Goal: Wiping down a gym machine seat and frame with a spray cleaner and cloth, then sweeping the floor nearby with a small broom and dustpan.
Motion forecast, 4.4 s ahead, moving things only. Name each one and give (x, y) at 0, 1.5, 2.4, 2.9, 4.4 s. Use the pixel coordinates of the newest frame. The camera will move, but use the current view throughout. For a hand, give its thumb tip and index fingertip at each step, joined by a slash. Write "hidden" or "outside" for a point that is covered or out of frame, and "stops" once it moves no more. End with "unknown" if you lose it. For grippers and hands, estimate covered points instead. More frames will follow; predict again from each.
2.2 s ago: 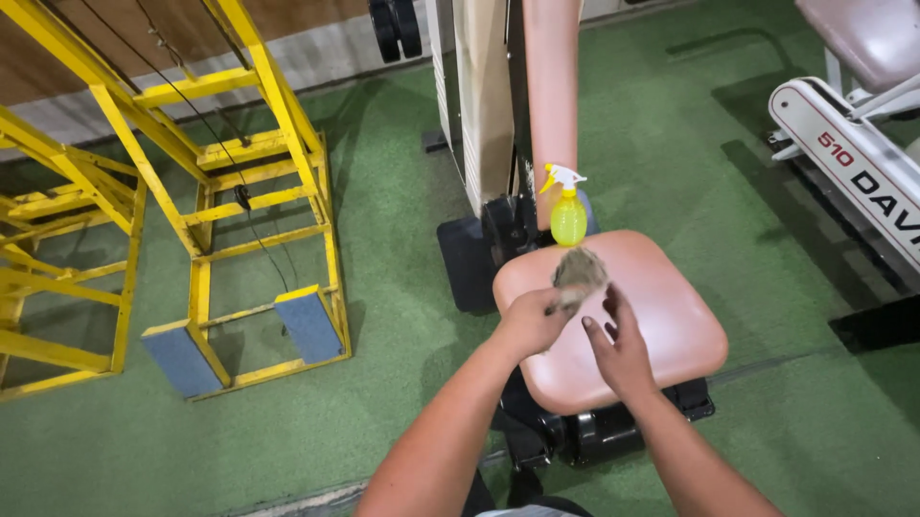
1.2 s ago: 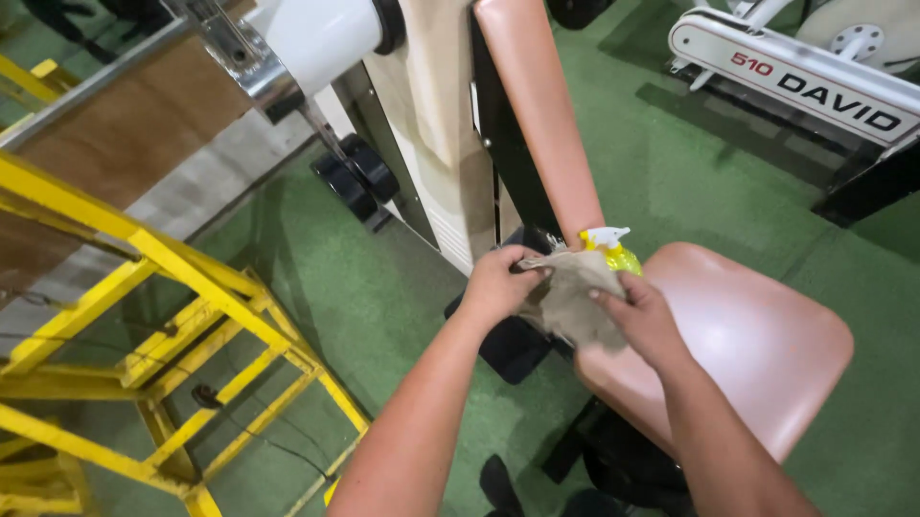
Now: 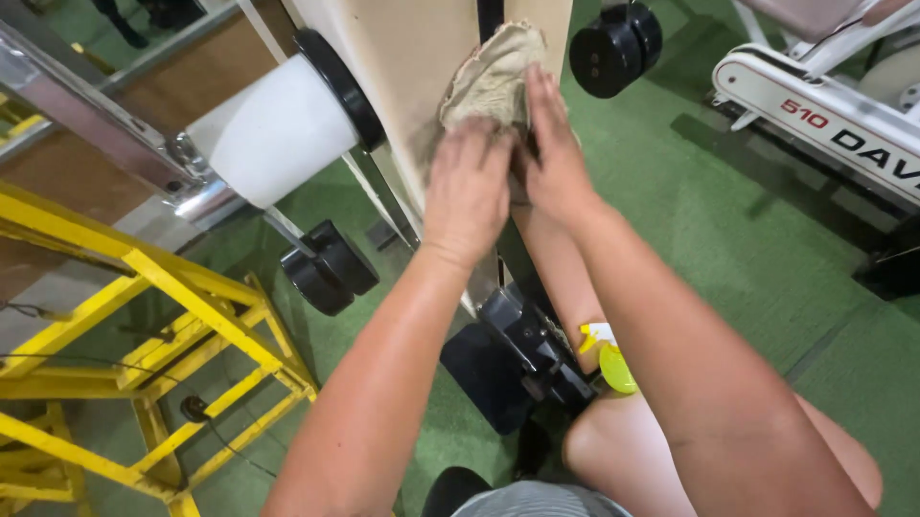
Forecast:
beige cleaning cloth: (496, 89) (537, 179) (510, 90) (558, 239) hidden
left hand: (503, 165)/(504, 124) (522, 254)/(531, 210) (526, 183)/(518, 122) (544, 292)/(545, 248) unknown
right hand: (513, 140)/(531, 78) (524, 233)/(536, 186) (520, 151)/(533, 99) (555, 271)/(559, 247) unknown

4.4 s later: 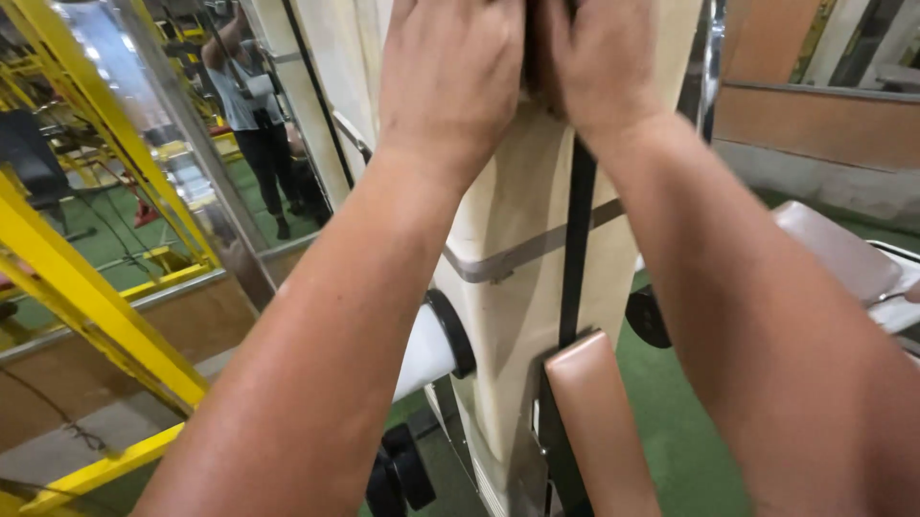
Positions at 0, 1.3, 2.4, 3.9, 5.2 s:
beige cleaning cloth: hidden (613, 273) (593, 264) (677, 72) (590, 370)

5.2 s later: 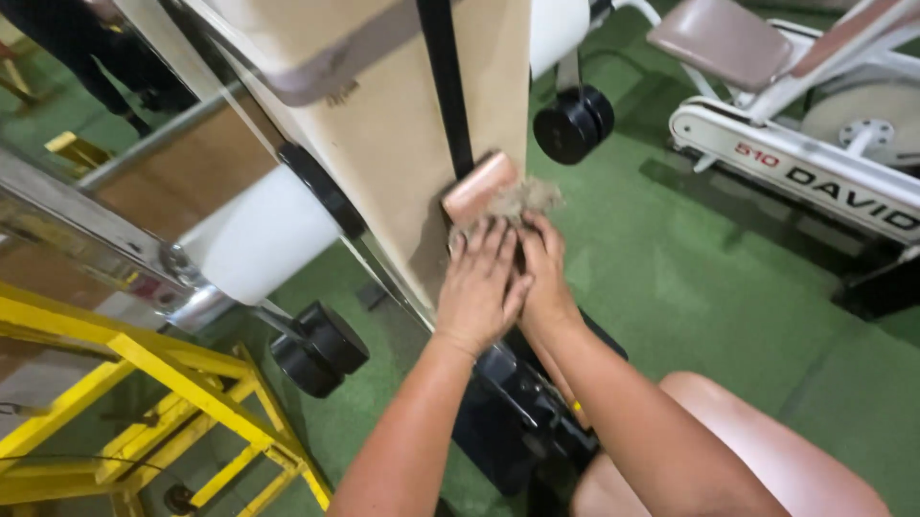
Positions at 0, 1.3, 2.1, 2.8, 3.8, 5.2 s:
beige cleaning cloth: (515, 207) (542, 344) outside outside hidden hidden
left hand: (531, 280)/(513, 232) (541, 399)/(546, 362) outside outside outside unknown
right hand: (499, 262)/(510, 234) (546, 383)/(544, 362) outside outside outside unknown

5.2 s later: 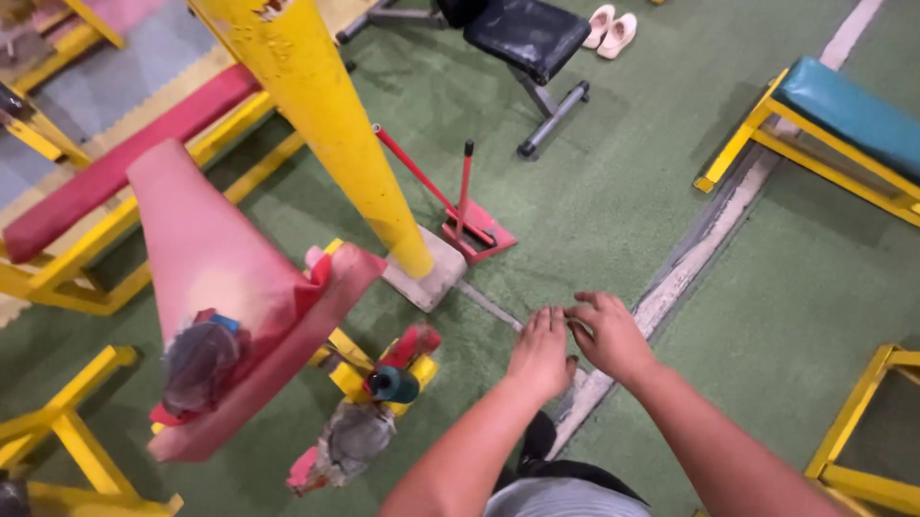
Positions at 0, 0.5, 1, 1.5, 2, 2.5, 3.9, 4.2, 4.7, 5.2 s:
small red broom: (431, 187) (431, 187) (438, 187) (444, 168) (464, 48) (495, 49) (406, 14) (381, 11) outside outside
red long-handled dustpan: (479, 231) (479, 231) (479, 231) (476, 203) (485, 218) (477, 223) (413, 160) (390, 150) (375, 138) (368, 142)
left hand: (571, 364)/(554, 310) (515, 215)/(506, 186) (424, 178)/(414, 215) (431, 166)/(427, 172) (487, 134)/(471, 125) (489, 160)/(480, 160) (389, 100)/(390, 107) (371, 88)/(370, 95) (354, 78)/(356, 84) (357, 72)/(359, 80)
right hand: (575, 331)/(569, 323) (549, 205)/(543, 193) (482, 154)/(473, 144) (458, 116)/(451, 109) (466, 56)/(464, 59) (532, 34)/(534, 46) (471, 9)/(467, 15) (440, 8)/(435, 12) outside outside

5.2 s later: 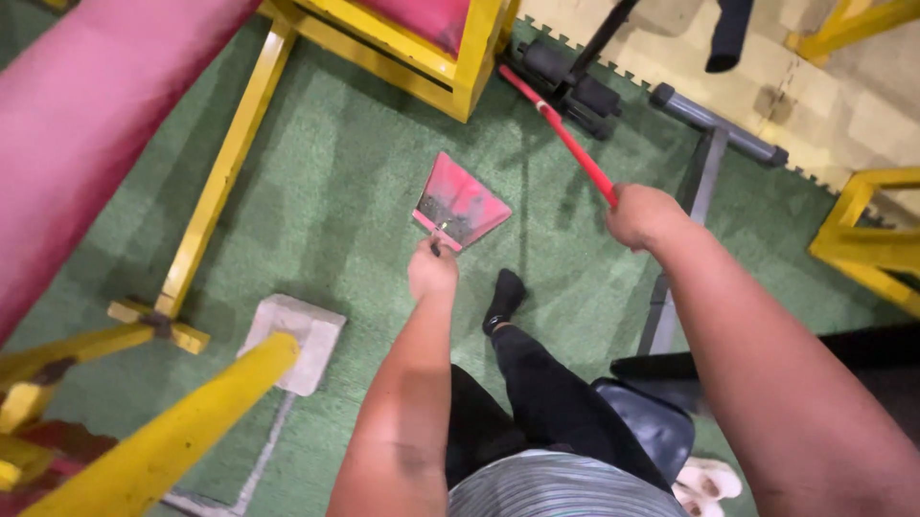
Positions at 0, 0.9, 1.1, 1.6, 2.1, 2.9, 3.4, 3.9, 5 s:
small red broom: (574, 146) (581, 153) (578, 162) (610, 181) (589, 173) (569, 193) (599, 173) (573, 222) (577, 162)
left hand: (442, 246)/(440, 243) (469, 232)/(464, 241) (466, 230)/(466, 235) (468, 230)/(466, 237) (472, 237)/(467, 249) (474, 242)/(468, 240) (469, 241)/(467, 233) stops
right hand: (615, 219)/(617, 212) (603, 196)/(610, 181) (588, 206)/(589, 199) (645, 223)/(638, 205) (602, 218)/(603, 207) (589, 231)/(584, 215) (624, 209)/(620, 197) (612, 234)/(602, 230) (593, 189)/(596, 179)

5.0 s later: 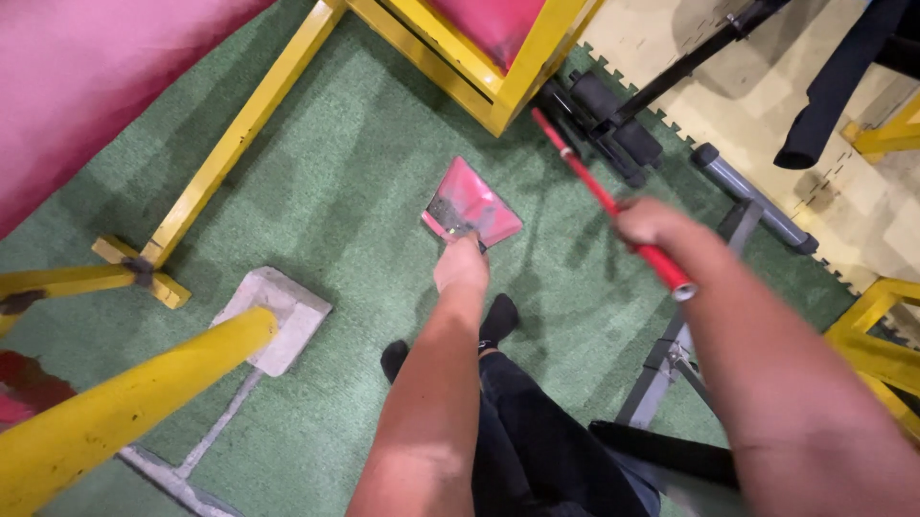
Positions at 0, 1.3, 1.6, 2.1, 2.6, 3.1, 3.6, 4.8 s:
small red broom: (601, 197) (576, 264) (561, 216) (530, 192) (491, 240) (457, 222) (463, 166) (464, 259)
red long-handled dustpan: (470, 207) (464, 218) (439, 222) (383, 223) (367, 233) (360, 237) stops
left hand: (479, 256)/(480, 243) (467, 273)/(461, 265) (423, 269)/(417, 260) (401, 282)/(399, 275) (408, 284)/(403, 279) (401, 283)/(398, 279) (389, 279)/(390, 273) (372, 262)/(368, 254)
right hand: (612, 229)/(614, 218) (610, 295)/(604, 276) (594, 252)/(592, 233) (550, 220)/(552, 204) (521, 257)/(521, 242) (475, 259)/(476, 235) (490, 200)/(491, 183) (490, 284)/(490, 259)

